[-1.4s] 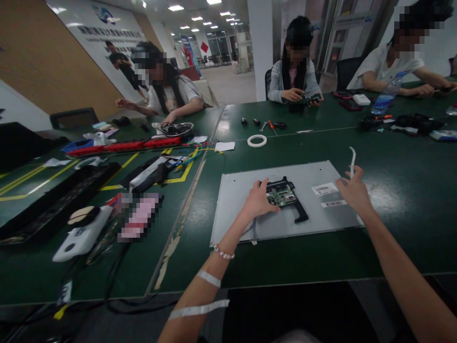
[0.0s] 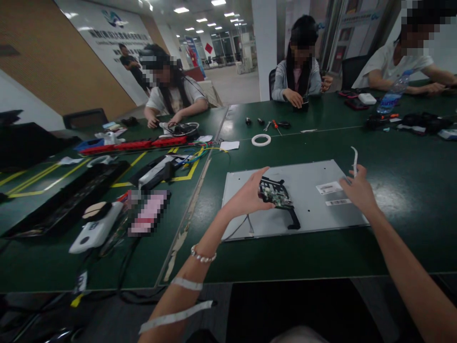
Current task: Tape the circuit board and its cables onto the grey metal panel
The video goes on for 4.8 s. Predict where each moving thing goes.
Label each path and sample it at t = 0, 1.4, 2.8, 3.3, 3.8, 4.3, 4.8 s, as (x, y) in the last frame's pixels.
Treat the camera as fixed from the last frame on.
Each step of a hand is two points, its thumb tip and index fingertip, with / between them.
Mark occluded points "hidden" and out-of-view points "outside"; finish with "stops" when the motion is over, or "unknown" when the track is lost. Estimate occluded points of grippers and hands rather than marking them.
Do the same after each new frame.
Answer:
green circuit board in black bracket with cables: (275, 193) (282, 191) stops
white tape strip: (356, 161) (299, 171) (303, 202) (306, 201) stops
white tape strip: (187, 284) (208, 260) (206, 282) (222, 285) (224, 282) (228, 280) (229, 280)
white tape strip: (176, 317) (201, 287) (193, 314) (209, 315) (210, 311) (216, 309) (216, 308)
left hand: (273, 207)/(271, 169) (273, 207)/(269, 172) (286, 203)/(294, 191) (299, 210)/(310, 207) (299, 207)/(309, 204) stops
right hand: (340, 180)/(354, 166) (301, 201)/(299, 170) (313, 202)/(311, 205) (306, 201)/(308, 203) (307, 199)/(309, 201) (317, 198)/(316, 198) (317, 219)/(308, 202)

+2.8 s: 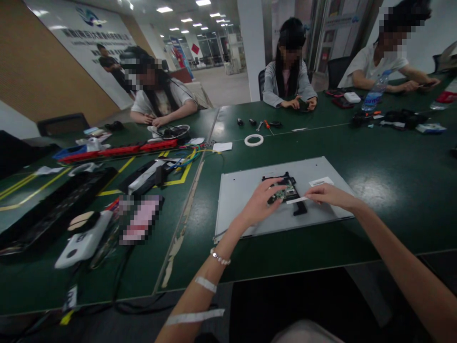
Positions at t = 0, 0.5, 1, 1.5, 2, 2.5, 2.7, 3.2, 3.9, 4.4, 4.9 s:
white tape strip: (206, 284) (223, 286) (224, 282) (228, 281) (229, 281) (226, 287) (230, 285) (235, 289) (234, 289) (234, 291) (229, 284)
white tape strip: (195, 316) (211, 317) (212, 313) (217, 310) (217, 309) (214, 317) (218, 315) (222, 318) (222, 320) (222, 321) (222, 316)
left hand: (281, 201)/(289, 189) (294, 206)/(305, 203) (294, 204)/(303, 200) (294, 206)/(305, 200) (293, 207)/(305, 200) (291, 209)/(298, 200) (291, 209)/(297, 205) (294, 207)/(296, 204) stops
right hand: (307, 198)/(305, 202) (301, 198)/(302, 199) (301, 196)/(303, 198) (311, 195)/(310, 194) (311, 215)/(303, 199) (314, 213)/(310, 197) (313, 212)/(312, 197) (310, 214)/(306, 200) (313, 212)/(313, 196) (310, 217)/(305, 200) (311, 216)/(308, 198)

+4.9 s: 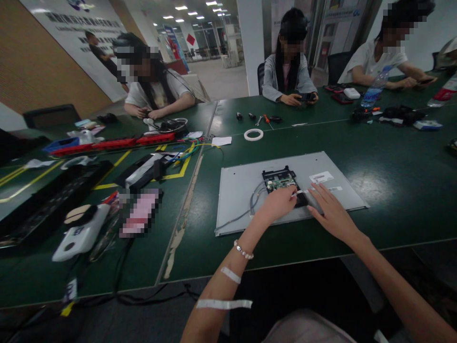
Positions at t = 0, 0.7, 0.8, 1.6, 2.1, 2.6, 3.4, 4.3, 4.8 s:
white tape strip: (231, 274) (231, 229) (230, 230) (226, 231) (234, 226) (276, 161) (286, 163) (288, 171) (289, 171)
white tape strip: (224, 304) (230, 250) (230, 250) (224, 249) (225, 250) (227, 250) (233, 249) (239, 250) (239, 250)
left hand: (295, 197)/(297, 195) (263, 135)/(269, 137) (258, 135)/(265, 136) (248, 130)/(255, 133) (244, 139)/(250, 140) (259, 154)/(262, 154) (271, 194)/(278, 164) (292, 181)/(285, 171) (291, 182)/(287, 171)
right hand: (311, 208)/(308, 191) (250, 230)/(247, 234) (248, 231)/(247, 236) (244, 235)/(244, 240) (259, 227)/(260, 233) (295, 171)/(292, 175) (298, 167)/(295, 170) (295, 175)/(298, 181) (297, 178)/(300, 183)

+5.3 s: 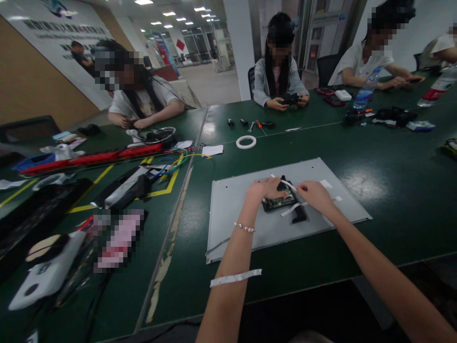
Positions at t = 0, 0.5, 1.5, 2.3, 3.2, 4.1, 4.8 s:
white tape strip: (236, 277) (234, 276) (229, 277) (228, 302) (252, 205) (252, 213) (252, 213)
left hand: (288, 195)/(283, 182) (284, 191)/(282, 181) (269, 176)/(267, 169) (266, 170)/(267, 169) (244, 228)/(242, 211) (250, 227)/(255, 210) (250, 221)/(255, 207)
right hand: (297, 188)/(302, 197) (299, 192)/(308, 192) (282, 211)/(275, 207) (251, 302)/(244, 300) (268, 220)/(264, 213) (258, 223)/(254, 220) (261, 239)/(251, 223)

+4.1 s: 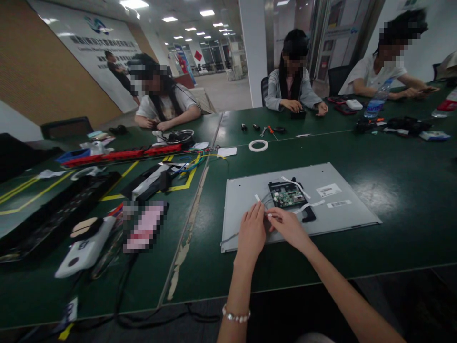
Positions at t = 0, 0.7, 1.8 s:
left hand: (261, 221)/(266, 206) (261, 214)/(266, 203) (271, 212)/(260, 194)
right hand: (270, 217)/(265, 214) (272, 232)/(263, 217) (317, 252)/(306, 234)

